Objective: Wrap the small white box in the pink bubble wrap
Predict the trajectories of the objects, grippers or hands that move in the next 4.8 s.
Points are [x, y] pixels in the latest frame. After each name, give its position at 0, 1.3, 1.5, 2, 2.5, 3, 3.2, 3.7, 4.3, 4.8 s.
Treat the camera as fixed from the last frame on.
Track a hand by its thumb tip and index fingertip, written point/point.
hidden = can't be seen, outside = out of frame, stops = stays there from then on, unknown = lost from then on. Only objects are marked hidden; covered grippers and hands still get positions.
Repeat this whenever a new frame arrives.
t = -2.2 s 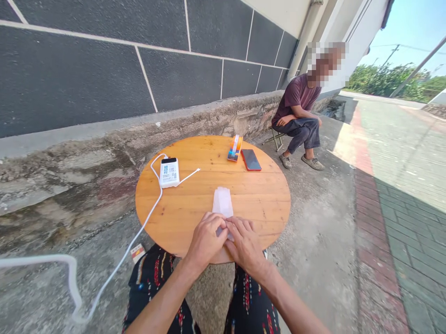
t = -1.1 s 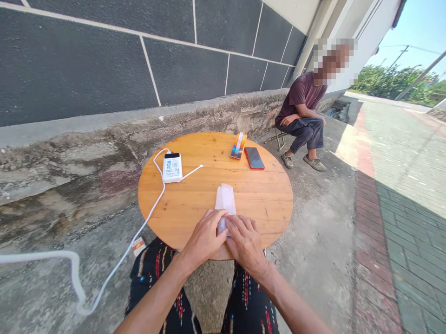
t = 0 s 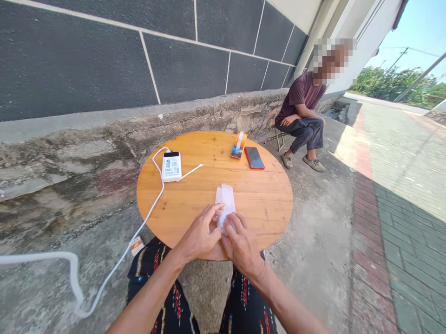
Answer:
small white box: [223, 221] [223, 215] [223, 213] [221, 212] [220, 212] [220, 209] [221, 214] [221, 216] [220, 211] [218, 206]
left hand: [218, 228]/[226, 207] [215, 212]/[229, 207] [212, 212]/[223, 204] [219, 218]/[224, 204] [216, 217]/[221, 201] [216, 216]/[221, 198] [210, 203]/[215, 201] [215, 202]/[216, 207] [214, 202]/[211, 204] [207, 202]/[209, 204]
right hand: [225, 232]/[220, 227] [224, 221]/[222, 212] [223, 219]/[221, 211] [223, 215]/[219, 209] [228, 222]/[224, 212] [225, 219]/[223, 210] [228, 221]/[225, 211] [228, 224]/[225, 212] [228, 219]/[224, 211] [224, 213]/[219, 204]

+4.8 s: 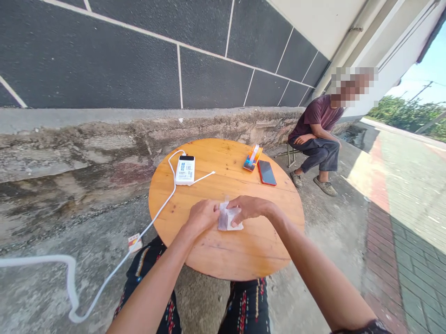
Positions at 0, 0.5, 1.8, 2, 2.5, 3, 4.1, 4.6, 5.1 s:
small white box: [227, 219] [230, 212] [231, 231] stops
pink bubble wrap: [229, 217] [232, 214] [232, 233] stops
left hand: [216, 212]/[218, 214] [230, 214]/[231, 206] [225, 228]/[229, 221] [224, 229]/[229, 222] [223, 230]/[228, 221] [225, 230]/[229, 222] [224, 229]/[228, 222] [224, 227]/[229, 222] [221, 230]/[220, 217]
right hand: [233, 227]/[228, 216] [232, 214]/[233, 202] [243, 229]/[240, 220] [242, 215]/[241, 220] [234, 215]/[232, 217] [232, 218]/[235, 224] [235, 218]/[233, 222] [241, 234]/[229, 229] [248, 254]/[250, 230]

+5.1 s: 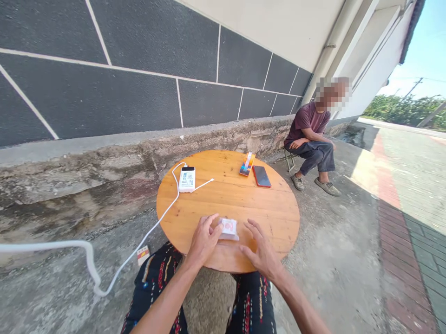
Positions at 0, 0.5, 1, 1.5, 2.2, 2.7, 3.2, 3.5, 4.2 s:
small white box: [228, 227] [230, 221] [230, 214] stops
pink bubble wrap: [228, 230] [229, 222] [230, 216] stops
left hand: [219, 225]/[218, 215] [223, 228]/[224, 211] [224, 222]/[226, 206] [211, 245]/[213, 230] [224, 223]/[231, 210] [207, 258]/[209, 240] outside outside outside
right hand: [244, 246]/[245, 225] [235, 231]/[236, 213] [237, 225]/[231, 210] [246, 258]/[245, 242] [234, 245]/[236, 225] [264, 291]/[262, 276] outside outside outside

